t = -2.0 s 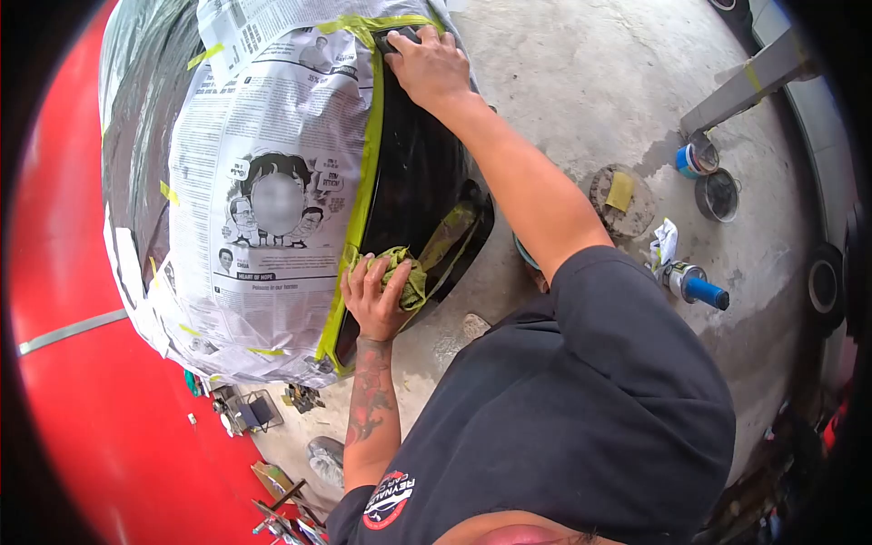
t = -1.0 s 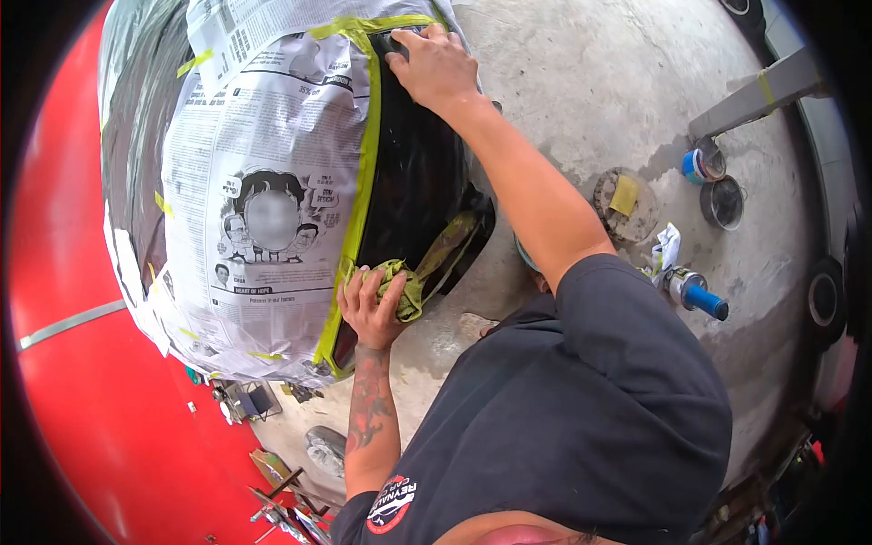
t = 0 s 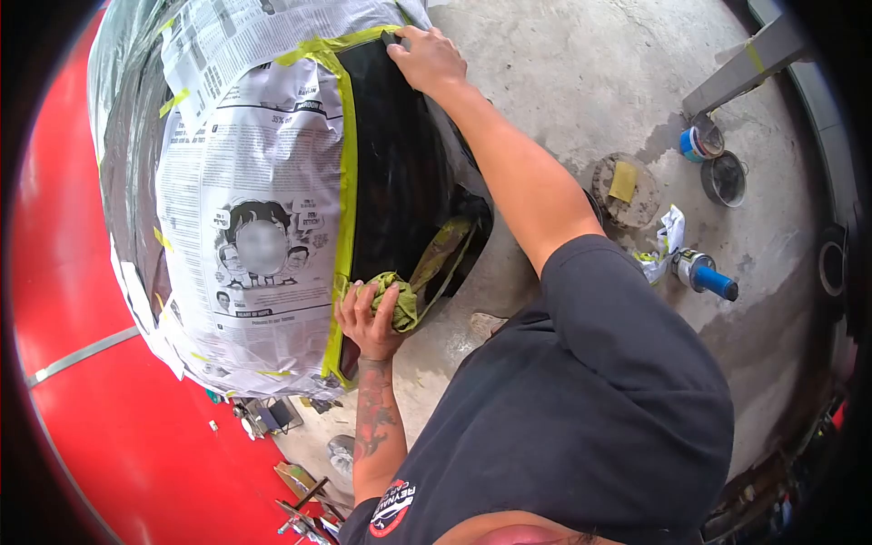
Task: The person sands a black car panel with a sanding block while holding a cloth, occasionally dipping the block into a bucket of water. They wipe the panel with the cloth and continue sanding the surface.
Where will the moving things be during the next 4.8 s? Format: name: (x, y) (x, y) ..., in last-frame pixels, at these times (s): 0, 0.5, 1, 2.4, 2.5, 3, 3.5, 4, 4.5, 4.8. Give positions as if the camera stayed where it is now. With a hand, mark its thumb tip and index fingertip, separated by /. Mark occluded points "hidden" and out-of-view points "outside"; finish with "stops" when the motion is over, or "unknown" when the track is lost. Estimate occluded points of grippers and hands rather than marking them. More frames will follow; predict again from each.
black sanding block: (395, 40) (407, 91) (411, 70) (466, 180) (471, 184) (478, 189) (470, 188) (468, 198) (472, 201) (465, 204)
yellow-green cloth: (394, 301) (393, 300) (393, 300) (415, 242) stops
left hand: (402, 300)/(396, 286) (400, 299)/(397, 286) (397, 297)/(394, 286) (410, 244)/(422, 220) stops
right hand: (387, 48)/(398, 32) (403, 104)/(405, 78) (410, 85)/(411, 61) (460, 192)/(468, 172) (468, 190)/(475, 178) (469, 194)/(475, 179) (465, 196)/(471, 180) (461, 213)/(469, 189) (466, 211)/(473, 194) (459, 219)/(469, 195)

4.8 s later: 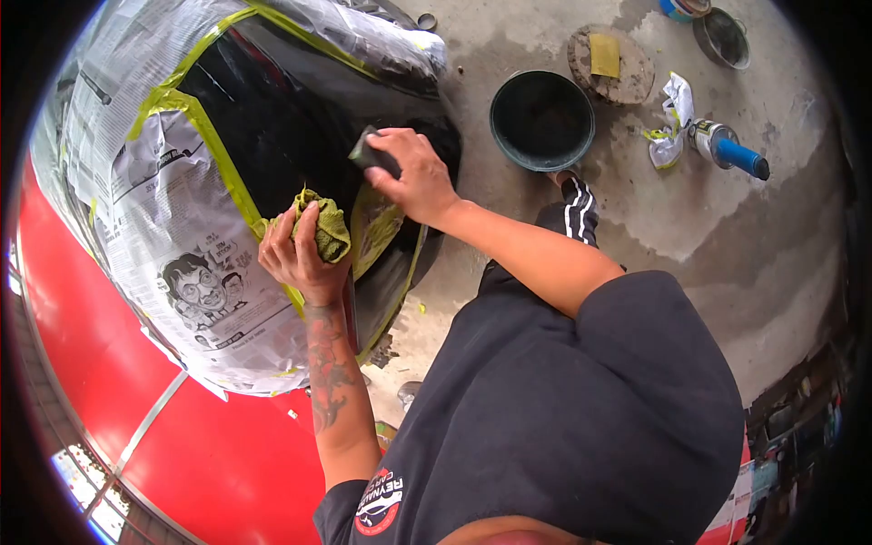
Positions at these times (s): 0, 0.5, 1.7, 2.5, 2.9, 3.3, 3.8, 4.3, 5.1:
black sanding block: (375, 154) (369, 147) (347, 182) (346, 209) (302, 141) (260, 131) (233, 150) (249, 178) (306, 118)
yellow-green cloth: (323, 225) (323, 225) (342, 287) (343, 287) (342, 286) (340, 285) (340, 284) (340, 285) (327, 234)
left hand: (329, 222)/(312, 204) (330, 223)/(313, 204) (346, 283)/(337, 273) (350, 278)/(338, 271) (348, 279)/(335, 272) (349, 281)/(334, 273) (356, 283)/(334, 273) (353, 282)/(336, 272) (330, 241)/(318, 214)
right hand: (373, 173)/(376, 141) (367, 166)/(367, 133) (350, 202)/(350, 170) (350, 221)/(339, 191) (312, 168)/(302, 137) (278, 157)/(258, 134) (249, 167)/(228, 151) (272, 196)/(250, 178) (307, 138)/(305, 103)

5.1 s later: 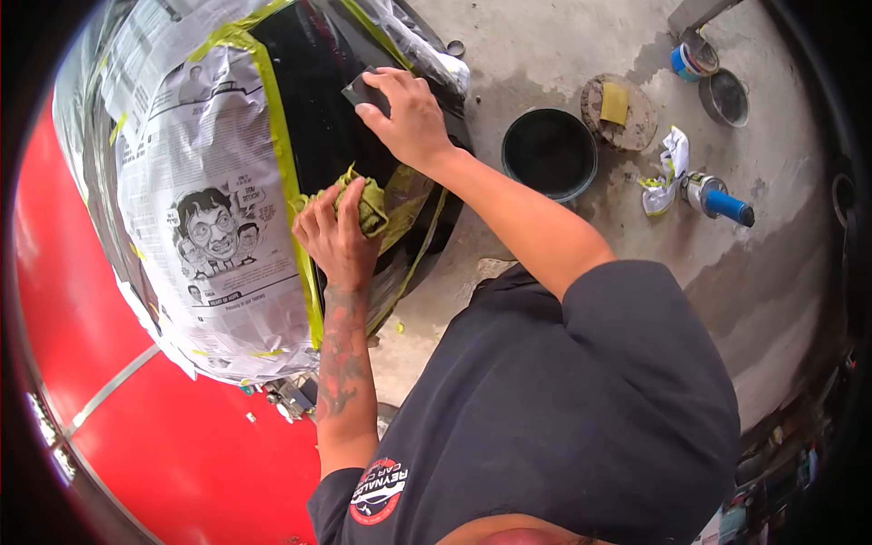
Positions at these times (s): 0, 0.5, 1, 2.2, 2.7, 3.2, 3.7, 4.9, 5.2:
black sanding block: (367, 93) (399, 176) (435, 158) (407, 157) (400, 172) (428, 148) (420, 146) (447, 144) (451, 142)
yellow-green cloth: (360, 203) (360, 183) (354, 201) stops
left hand: (358, 213)/(359, 180) (361, 183)/(360, 166) (355, 205)/(363, 181) stops
right hand: (363, 111)/(369, 80) (391, 200)/(403, 164) (425, 166)/(439, 147) (397, 178)/(415, 148) (385, 191)/(404, 162) (419, 152)/(434, 137) (411, 155)/(426, 137) (443, 149)/(451, 135) (443, 148)/(450, 136)

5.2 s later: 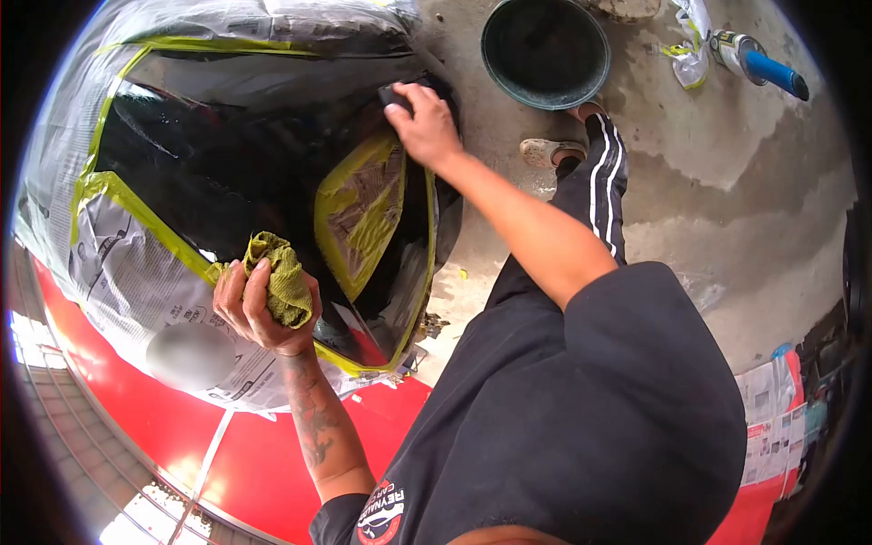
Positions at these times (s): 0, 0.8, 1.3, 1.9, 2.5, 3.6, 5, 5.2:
black sanding block: (395, 99) (399, 103) (405, 112) (383, 133) (421, 99) (423, 107) (324, 251) (314, 199)
right hand: (386, 113)/(392, 92) (393, 111)/(399, 89) (400, 126)/(406, 101) (383, 147)/(388, 116) (412, 105)/(424, 91) (417, 116)/(423, 95) (334, 277)/(306, 256) (318, 232)/(302, 193)

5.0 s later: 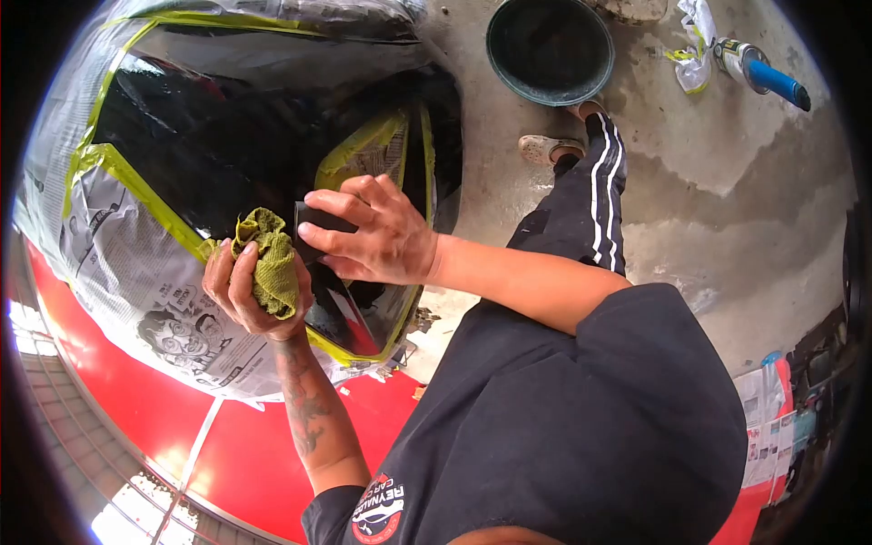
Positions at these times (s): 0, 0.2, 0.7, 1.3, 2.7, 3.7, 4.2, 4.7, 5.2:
black sanding block: (322, 230) (315, 175) (317, 159) (414, 86) (251, 143) (124, 72) (144, 48) (158, 40) (144, 43)
yellow-green cloth: (270, 262) (269, 262) (272, 260) (273, 259) (239, 224) (286, 269) (280, 258) (104, 74) (296, 268)
left hand: (286, 245)/(249, 243) (286, 245)/(249, 246) (287, 243)/(252, 242) (286, 243)/(254, 241) (248, 220)/(212, 200) (294, 260)/(277, 251) (282, 248)/(262, 232) (120, 67)/(104, 79) (302, 266)/(294, 249)
right hand: (331, 258)/(304, 234) (316, 211)/(303, 168) (311, 185)/(317, 140) (401, 94)/(411, 76) (275, 175)/(235, 147) (121, 86)/(125, 59) (138, 66)/(142, 40) (160, 60)/(156, 39) (143, 53)/(149, 35)

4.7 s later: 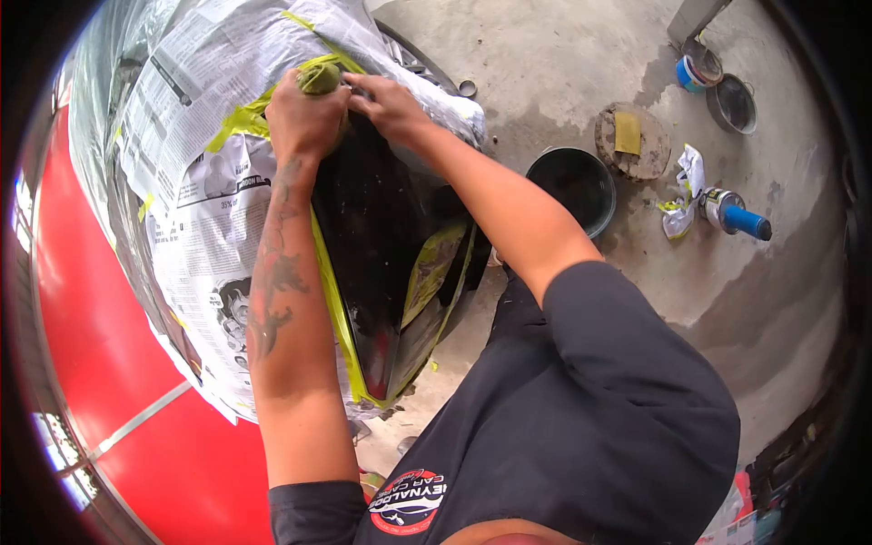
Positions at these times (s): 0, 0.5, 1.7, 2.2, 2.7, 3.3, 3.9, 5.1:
black sanding block: (352, 84) (335, 74) (345, 78) (336, 80) (319, 78) (323, 91) (381, 150) (302, 89)
yellow-green cloth: (319, 79) (397, 298) stops
left hand: (336, 88)/(315, 82) (398, 299)/(404, 284) (402, 290)/(407, 281) stops
right hand: (350, 103)/(346, 81) (335, 84)/(337, 69) (346, 90)/(349, 78) (337, 90)/(338, 75) (318, 89)/(327, 73) (328, 111)/(328, 87) (387, 172)/(381, 144) (297, 100)/(306, 79)

